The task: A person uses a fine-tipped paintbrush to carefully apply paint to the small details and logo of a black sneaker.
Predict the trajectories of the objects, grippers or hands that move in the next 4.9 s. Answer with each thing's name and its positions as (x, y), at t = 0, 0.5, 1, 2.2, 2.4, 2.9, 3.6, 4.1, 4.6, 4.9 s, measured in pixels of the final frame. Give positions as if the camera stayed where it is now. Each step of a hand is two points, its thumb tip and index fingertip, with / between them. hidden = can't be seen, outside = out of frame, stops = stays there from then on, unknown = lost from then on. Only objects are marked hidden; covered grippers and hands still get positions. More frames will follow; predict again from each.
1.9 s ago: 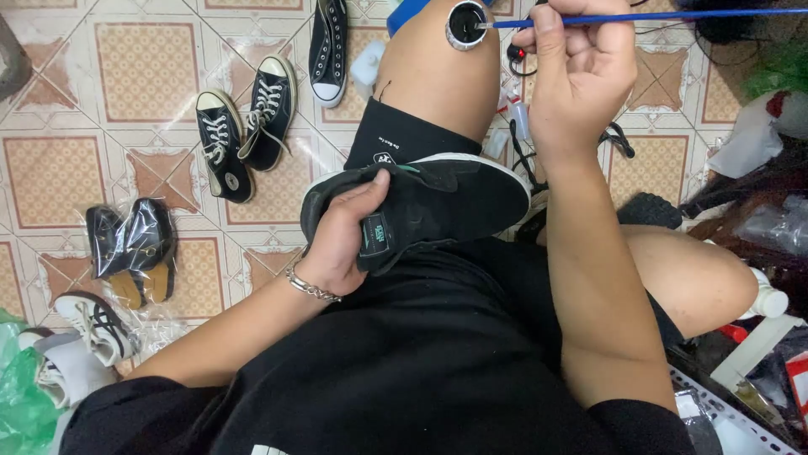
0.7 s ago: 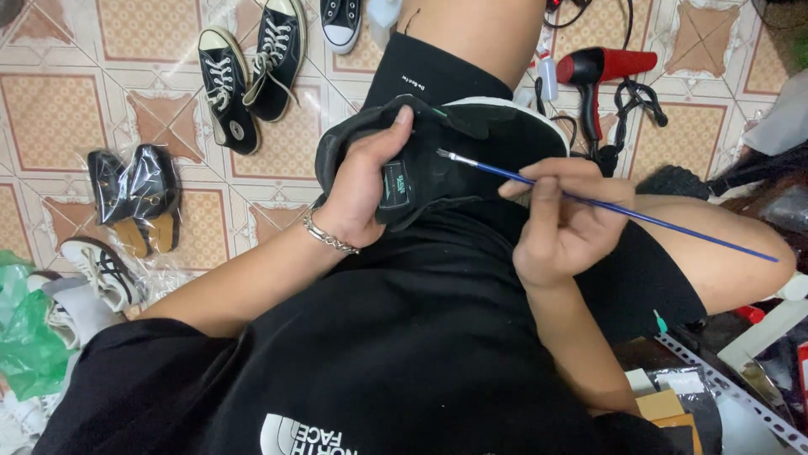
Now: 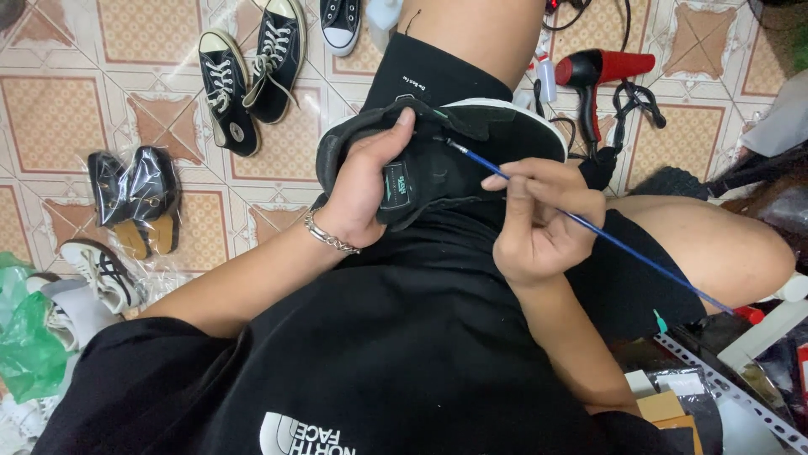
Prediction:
black sneaker with teal logo: (442, 158) (442, 158) (442, 157) (442, 147) (443, 147) (441, 146) (450, 136) stops
blue fine-tipped paintbrush: (586, 225) (564, 230) (572, 234) outside outside outside (612, 171) (597, 182) (586, 190) (584, 196)
left hand: (403, 117)/(424, 140) (404, 119)/(424, 141) (403, 116)/(425, 138) (386, 106)/(414, 129) (389, 106)/(420, 128) (386, 105)/(420, 122) (394, 94)/(421, 113) stops
right hand: (519, 172)/(520, 181) (498, 172)/(502, 185) (511, 188)/(536, 194) outside outside outside (557, 147)/(583, 158) (542, 152)/(559, 163) (528, 155)/(550, 164) (520, 156)/(545, 162)

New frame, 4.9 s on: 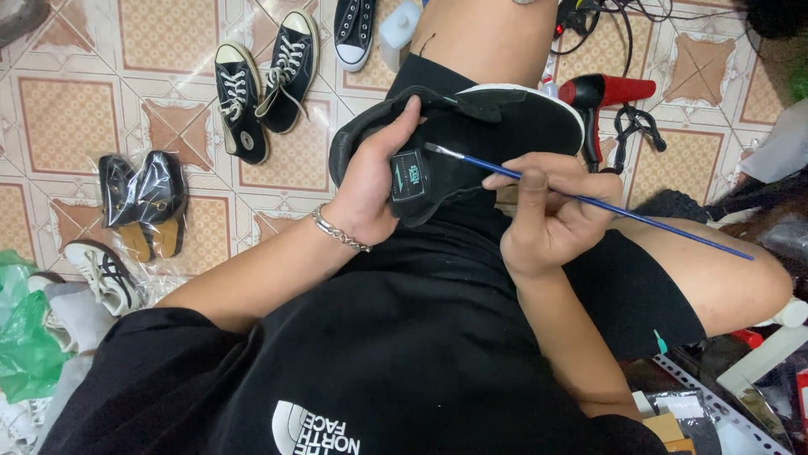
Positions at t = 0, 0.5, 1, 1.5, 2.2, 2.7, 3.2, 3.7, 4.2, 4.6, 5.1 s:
blue fine-tipped paintbrush: (590, 201) (588, 210) (591, 215) (595, 224) (609, 222) (742, 9) (715, 3) (684, 142) (590, 197) (603, 217) (593, 220)
left hand: (410, 104)/(429, 124) (411, 104)/(430, 124) (410, 106)/(429, 125) (394, 95)/(427, 121) (373, 89)/(421, 121) (368, 99)/(435, 124) (375, 102)/(432, 127) (385, 111)/(434, 125) stops
right hand: (529, 162)/(553, 168) (529, 176)/(559, 182) (525, 178)/(557, 185) (528, 173)/(525, 184) (541, 188)/(570, 199) outside outside (666, 115)/(670, 123) (539, 163)/(557, 168) (537, 165)/(536, 173) (525, 172)/(533, 181)

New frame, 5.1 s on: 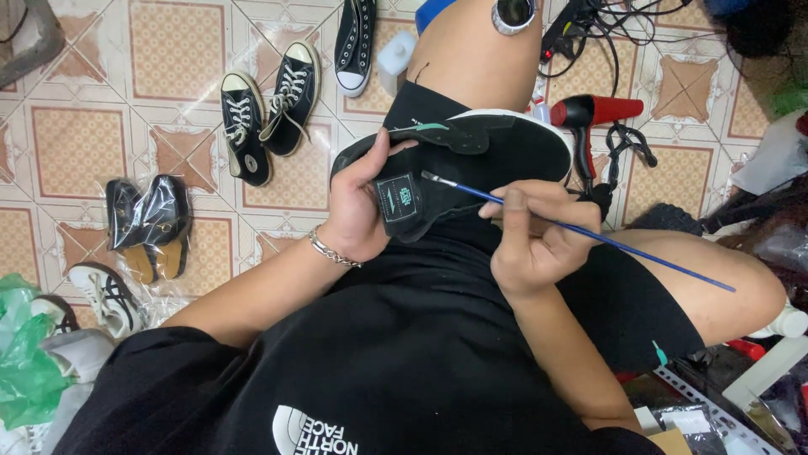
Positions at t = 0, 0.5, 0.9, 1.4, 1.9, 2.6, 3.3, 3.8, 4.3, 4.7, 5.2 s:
blue fine-tipped paintbrush: (578, 230) (625, 218) (693, 60) (673, 35) (672, 109) (596, 220) (588, 239) (643, 223) (685, 40) (678, 30) (673, 88)
right hand: (513, 185)/(520, 194) (558, 174)/(576, 186) (613, 25)/(639, 31) (591, 9)/(612, 17) (661, 84)/(666, 93) (544, 182)/(555, 193) (523, 194)/(554, 205) (596, 183)/(621, 200) (611, 12)/(630, 20) (599, 7)/(620, 16) (664, 67)/(680, 75)

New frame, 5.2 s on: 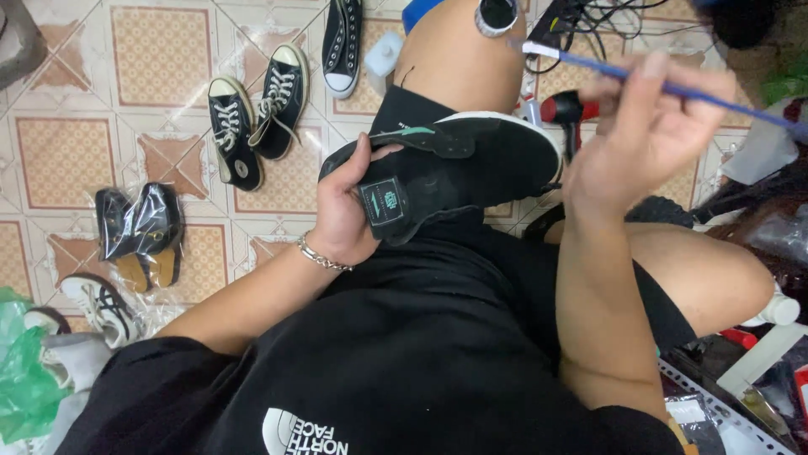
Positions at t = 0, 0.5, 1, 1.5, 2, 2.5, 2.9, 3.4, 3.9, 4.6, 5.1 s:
blue fine-tipped paintbrush: (663, 86) (591, 214) (593, 241) (575, 263) (595, 268) (630, 227) (683, 58) (655, 37) (676, 61) (586, 220) (601, 234)
right hand: (653, 65)/(669, 73) (533, 178)/(546, 187) (522, 201)/(555, 209) (501, 210)/(535, 222) (523, 198)/(526, 213) (586, 187)/(612, 205) (597, 25)/(623, 28) (571, 14)/(591, 21) (649, 33)/(663, 40) (521, 187)/(536, 196) (521, 199)/(554, 205)

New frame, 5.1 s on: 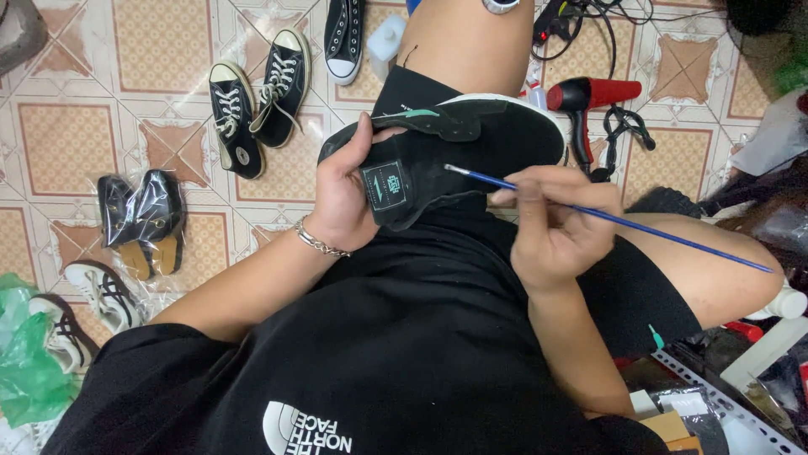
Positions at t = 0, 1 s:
right hand: (525, 183)/(560, 188) (534, 177)/(535, 198)

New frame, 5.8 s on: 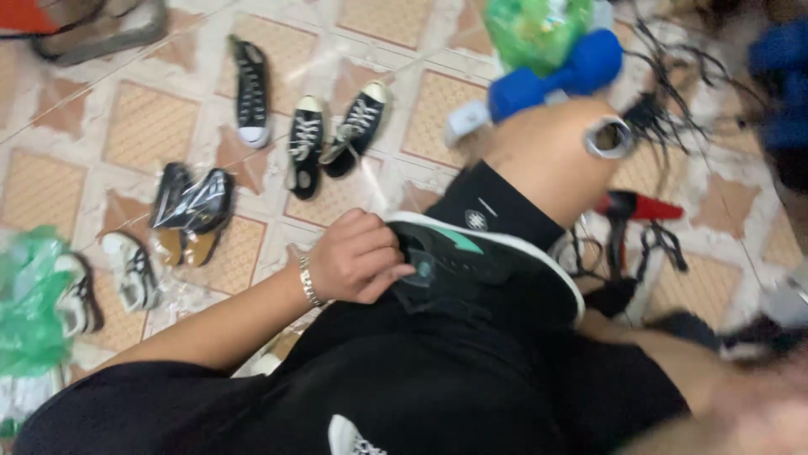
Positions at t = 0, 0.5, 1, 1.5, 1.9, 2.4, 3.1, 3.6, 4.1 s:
black sneaker with teal logo: (473, 272) (485, 266) (479, 268) (497, 274) (523, 252) (562, 248) stops
blue fine-tipped paintbrush: hidden (806, 243) (807, 201) outside outside (693, 411) (669, 404) (675, 412) (674, 413)
left hand: (408, 264)/(398, 260) (443, 276)/(435, 226) (441, 270)/(448, 265) (463, 271)/(487, 262) (491, 218)/(516, 232) (518, 210)/(548, 227) (516, 216)/(541, 235) stops

